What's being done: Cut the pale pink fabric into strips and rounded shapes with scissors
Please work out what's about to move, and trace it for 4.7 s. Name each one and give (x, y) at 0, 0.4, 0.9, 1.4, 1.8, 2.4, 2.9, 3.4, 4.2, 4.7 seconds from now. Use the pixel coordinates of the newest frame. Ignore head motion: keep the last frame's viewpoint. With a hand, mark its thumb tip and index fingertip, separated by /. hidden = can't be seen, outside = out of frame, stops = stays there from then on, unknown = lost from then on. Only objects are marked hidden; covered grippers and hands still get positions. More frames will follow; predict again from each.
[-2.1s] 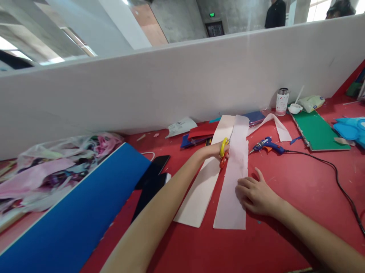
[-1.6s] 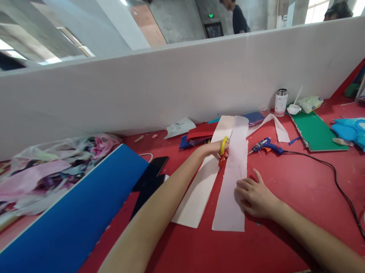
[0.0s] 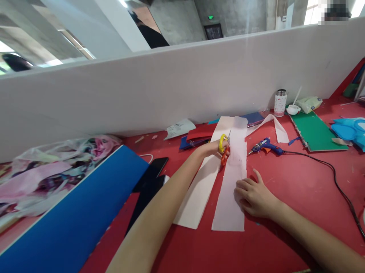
scissors with red and yellow handles: (225, 148) (225, 147) (226, 147) (225, 147) (225, 150) (198, 159) (184, 164) (183, 170) stops
pale pink fabric strip: (233, 178) (233, 178) (233, 179) (233, 179) (233, 179) (233, 178) (233, 179) (232, 181) (235, 186) (234, 188)
long cream strip: (205, 180) (205, 180) (205, 180) (205, 180) (205, 180) (205, 180) (205, 180) (200, 180) (204, 197) (199, 199)
left hand: (229, 149)/(227, 150) (230, 147)/(227, 150) (231, 147)/(229, 150) (231, 150)/(228, 150) (230, 153)/(229, 154) (199, 164)/(196, 161) (200, 163)/(200, 160) (214, 149)/(213, 152) (210, 166)/(211, 157) (208, 166)/(211, 160)
right hand: (244, 199)/(237, 197) (242, 199)/(237, 197) (242, 201)/(236, 196) (243, 202)/(238, 198) (243, 201)/(238, 198) (242, 198)/(238, 198) (243, 198)/(235, 199) (246, 188)/(240, 188) (246, 192)/(237, 182) (245, 192)/(240, 196)

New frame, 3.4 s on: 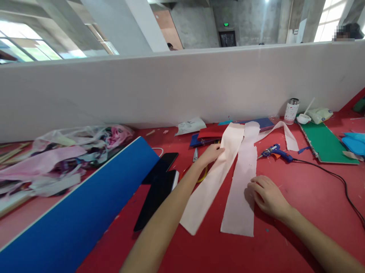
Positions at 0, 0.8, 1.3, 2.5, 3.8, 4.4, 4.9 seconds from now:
scissors with red and yellow handles: (196, 165) (196, 165) (196, 165) (196, 165) (190, 161) (220, 182) (224, 178)
pale pink fabric strip: (242, 183) (244, 188) (244, 190) (249, 202) stops
long cream strip: (214, 177) (217, 195) (215, 196) (215, 200) stops
left hand: (226, 149)/(224, 153) (220, 165)/(220, 157) (219, 165)/(221, 160) (213, 174)/(215, 162) (198, 163)/(195, 167) (228, 186)/(226, 185) (232, 180)/(227, 181)
right hand: (256, 191)/(249, 190) (254, 195)/(246, 184) (255, 195)/(250, 199) (252, 188)/(242, 186) (244, 192)/(238, 188) stops

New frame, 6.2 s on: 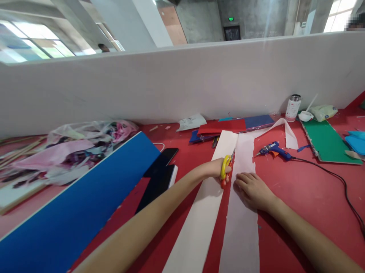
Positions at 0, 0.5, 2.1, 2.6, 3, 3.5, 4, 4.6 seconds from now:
scissors with red and yellow handles: (226, 168) (227, 167) (230, 157) (230, 157) (230, 157) (228, 157) (228, 156) (231, 150)
left hand: (230, 174)/(229, 175) (233, 172)/(229, 173) (235, 161)/(233, 164) (234, 161)/(232, 164) (234, 160)/(233, 161) (233, 158)/(229, 161) (233, 161)/(230, 160) (234, 155)/(233, 155)

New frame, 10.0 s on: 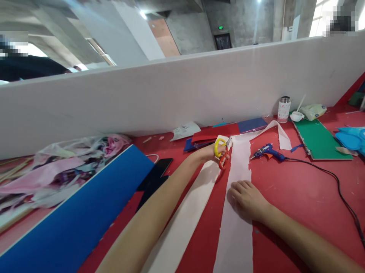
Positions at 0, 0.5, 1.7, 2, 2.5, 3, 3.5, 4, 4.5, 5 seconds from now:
scissors with red and yellow handles: (223, 151) (211, 163) (208, 168) stops
pale pink fabric strip: (237, 208) (238, 209) (238, 210) (238, 209) (239, 208) (239, 208) (248, 211) (255, 215) (255, 213) (253, 210)
large black smartphone: (151, 190) (151, 190) (151, 210) (148, 209) (145, 212) (129, 206) stops
left hand: (228, 151)/(226, 156) (213, 165)/(210, 164) (171, 179)/(161, 182) (166, 180)/(154, 187) (160, 179)/(150, 181) (188, 181)/(187, 171) (239, 193)/(243, 187) (246, 207)/(248, 206) (243, 210)/(248, 209) (241, 208)/(248, 206)
right hand: (236, 201)/(230, 196) (236, 197)/(232, 195) (240, 197)/(232, 195) (240, 197)/(231, 194) (239, 197)/(231, 194) (238, 198)/(232, 196) (247, 185)/(244, 187) (249, 182)/(246, 181) (251, 181)/(247, 182) (252, 185)/(251, 188)

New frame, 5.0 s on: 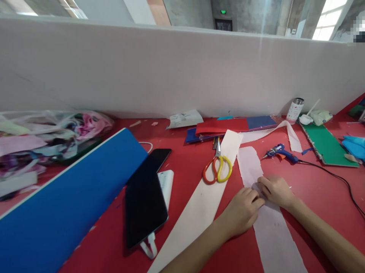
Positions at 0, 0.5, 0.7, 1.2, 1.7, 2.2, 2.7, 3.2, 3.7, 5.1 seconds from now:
pale pink fabric strip: (266, 210) (262, 208) (259, 210) (265, 210) (271, 203) (266, 206) (264, 203) (263, 199) (262, 199) (262, 203)
bundle of red and blue sheets in plastic wrap: (230, 126) (230, 126) (230, 126) (230, 126) (230, 126) (230, 126) (230, 126) (232, 125) (228, 118) hidden
left hand: (255, 208)/(263, 206) (253, 196)/(260, 190) (251, 195)/(259, 193) (255, 204)/(265, 199) (255, 207)/(266, 207) (242, 184)/(249, 183) (213, 136)/(216, 127) (218, 131)/(216, 129) (213, 115)/(212, 116) unknown
right hand: (264, 184)/(262, 187) (267, 181)/(262, 182) (268, 180)/(262, 180) (269, 174)/(259, 173) (268, 176)/(262, 162) (266, 181)/(256, 170) (264, 183)/(253, 176) (263, 182)/(252, 176) stops

